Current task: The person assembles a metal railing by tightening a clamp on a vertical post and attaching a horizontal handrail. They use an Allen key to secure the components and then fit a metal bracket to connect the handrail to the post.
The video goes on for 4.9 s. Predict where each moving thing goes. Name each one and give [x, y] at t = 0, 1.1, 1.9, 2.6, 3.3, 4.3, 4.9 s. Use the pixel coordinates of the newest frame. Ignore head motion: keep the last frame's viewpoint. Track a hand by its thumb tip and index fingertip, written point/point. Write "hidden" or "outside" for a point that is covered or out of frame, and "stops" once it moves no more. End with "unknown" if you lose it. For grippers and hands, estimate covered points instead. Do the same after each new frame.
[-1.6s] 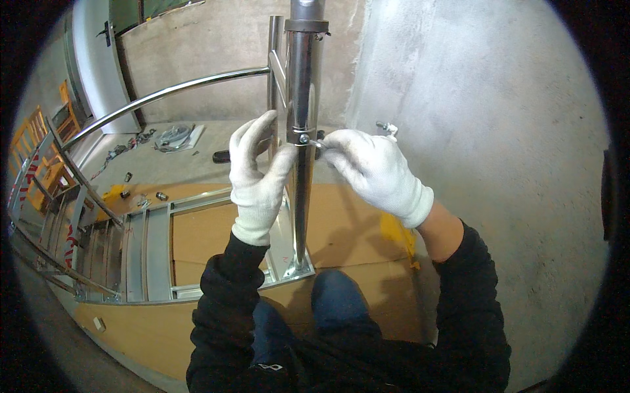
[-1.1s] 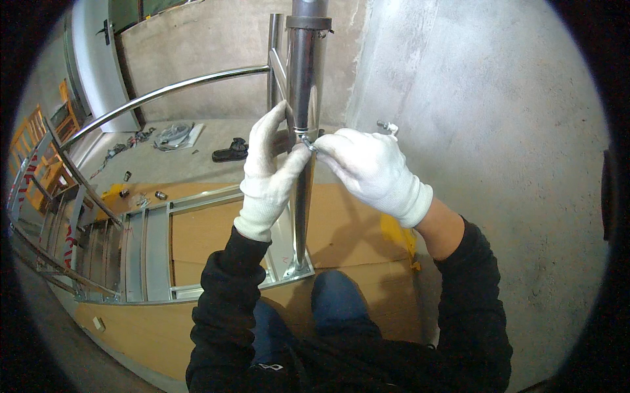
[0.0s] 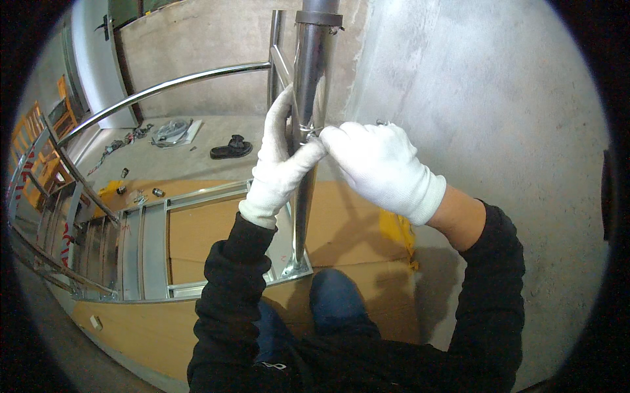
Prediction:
left hand: [324, 144]/[286, 90] [329, 155]/[292, 103] [321, 175]/[285, 115] [322, 176]/[285, 118] [328, 171]/[285, 116] stops
right hand: [338, 153]/[335, 145] [321, 159]/[333, 154] [304, 149]/[299, 159] [313, 152]/[308, 162] [307, 152]/[316, 155] [318, 155]/[327, 148] [331, 147]/[333, 140]

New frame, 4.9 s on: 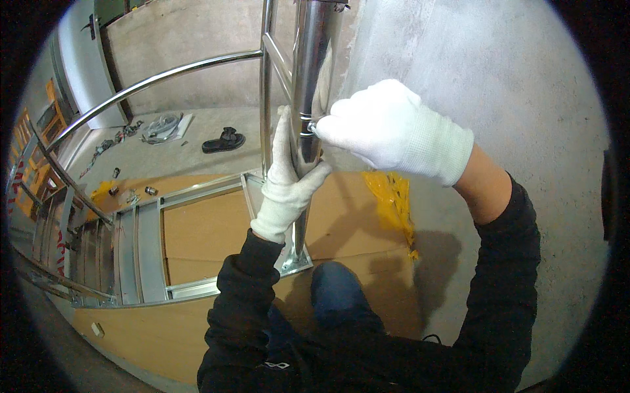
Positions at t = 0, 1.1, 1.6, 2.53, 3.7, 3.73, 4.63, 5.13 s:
small silver Allen key: [315, 128] [314, 128] [330, 133] [318, 128] hidden hidden [338, 109] [323, 102]
left hand: [327, 168]/[283, 113] [327, 164]/[283, 109] [329, 170]/[289, 114] [329, 166]/[286, 111] [311, 143]/[281, 95] [313, 140]/[281, 90] [313, 132]/[287, 90] [311, 131]/[288, 89]
right hand: [339, 145]/[341, 138] [325, 145]/[329, 138] [348, 147]/[351, 137] [347, 140]/[344, 131] [339, 118]/[344, 115] [338, 120]/[343, 117] [315, 124]/[325, 130] [310, 120]/[323, 122]

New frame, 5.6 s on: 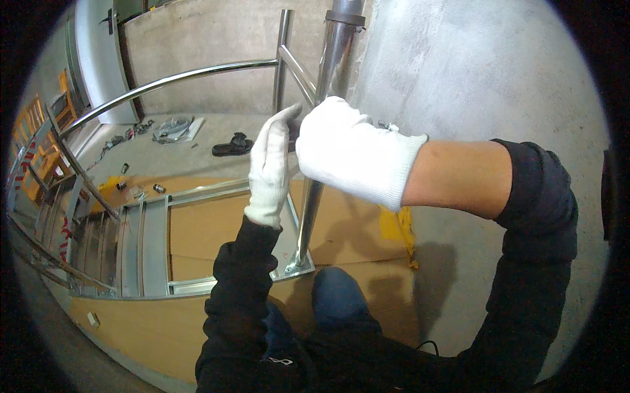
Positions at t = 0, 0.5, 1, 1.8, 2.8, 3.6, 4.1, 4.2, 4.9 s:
small silver Allen key: [336, 119] [335, 128] [333, 137] hidden [338, 145] [336, 145] [334, 144] [335, 144] [329, 141]
left hand: [290, 129]/[301, 114] [309, 165]/[304, 159] [318, 161]/[314, 164] [312, 144]/[316, 142] [329, 144]/[315, 107] [329, 146]/[312, 108] [326, 142]/[314, 108] [328, 143]/[314, 108] [325, 143]/[307, 108]
right hand: [324, 156]/[328, 153] [331, 151]/[335, 143] [329, 154]/[345, 144] [346, 138]/[343, 129] [339, 161]/[347, 152] [336, 157]/[345, 154] [331, 157]/[339, 160] [335, 155]/[344, 155] [333, 150]/[337, 148]

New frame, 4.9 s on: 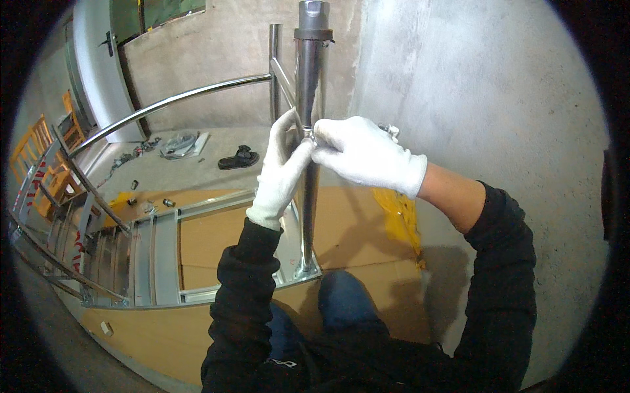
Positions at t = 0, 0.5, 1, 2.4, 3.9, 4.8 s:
small silver Allen key: [314, 140] hidden hidden [316, 155] [324, 156] [350, 149]
left hand: [311, 143]/[294, 112] [309, 141]/[296, 112] [296, 143]/[289, 123] [316, 158]/[298, 121] [319, 157]/[308, 126] [315, 156]/[302, 127]
right hand: [318, 149]/[324, 147] [328, 149]/[329, 142] [302, 158]/[305, 149] [317, 172]/[329, 170] [329, 171]/[337, 162] [318, 165]/[327, 165]

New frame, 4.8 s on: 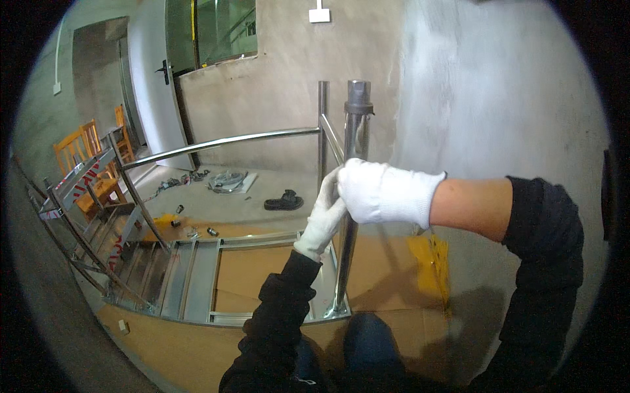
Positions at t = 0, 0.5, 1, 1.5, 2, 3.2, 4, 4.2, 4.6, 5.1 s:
small silver Allen key: [381, 190] [393, 187] [366, 194] [352, 186] [367, 191] [384, 190] hidden hidden hidden hidden
left hand: [352, 194]/[343, 170] [356, 198]/[343, 168] [371, 201]/[347, 162] [372, 200]/[345, 161] [375, 195]/[351, 161] [369, 206]/[350, 169] [344, 189]/[339, 176] [345, 192]/[336, 170] [364, 204]/[345, 170] [372, 209]/[354, 168]
right hand: [354, 201]/[361, 201] [395, 184]/[389, 181] [356, 194]/[367, 193] [358, 192]/[363, 190] [362, 191]/[375, 191] [386, 184]/[382, 189] [355, 197]/[363, 188] [365, 181]/[362, 181] [347, 152]/[340, 160] [349, 158]/[339, 164]

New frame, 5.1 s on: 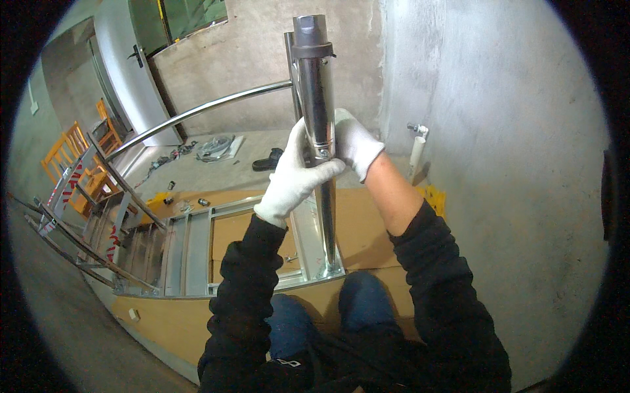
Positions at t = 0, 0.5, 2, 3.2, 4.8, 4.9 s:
small silver Allen key: hidden [357, 149] [362, 150] [340, 146] hidden hidden
left hand: [340, 165]/[318, 120] [341, 161]/[316, 115] [329, 177]/[309, 161] [305, 147]/[291, 121] [318, 146]/[310, 118] [319, 146]/[310, 118]
right hand: [315, 110]/[303, 117] [365, 136]/[355, 147] [362, 150]/[356, 153] [345, 157]/[343, 152] [337, 157]/[338, 149] [339, 156]/[339, 148]

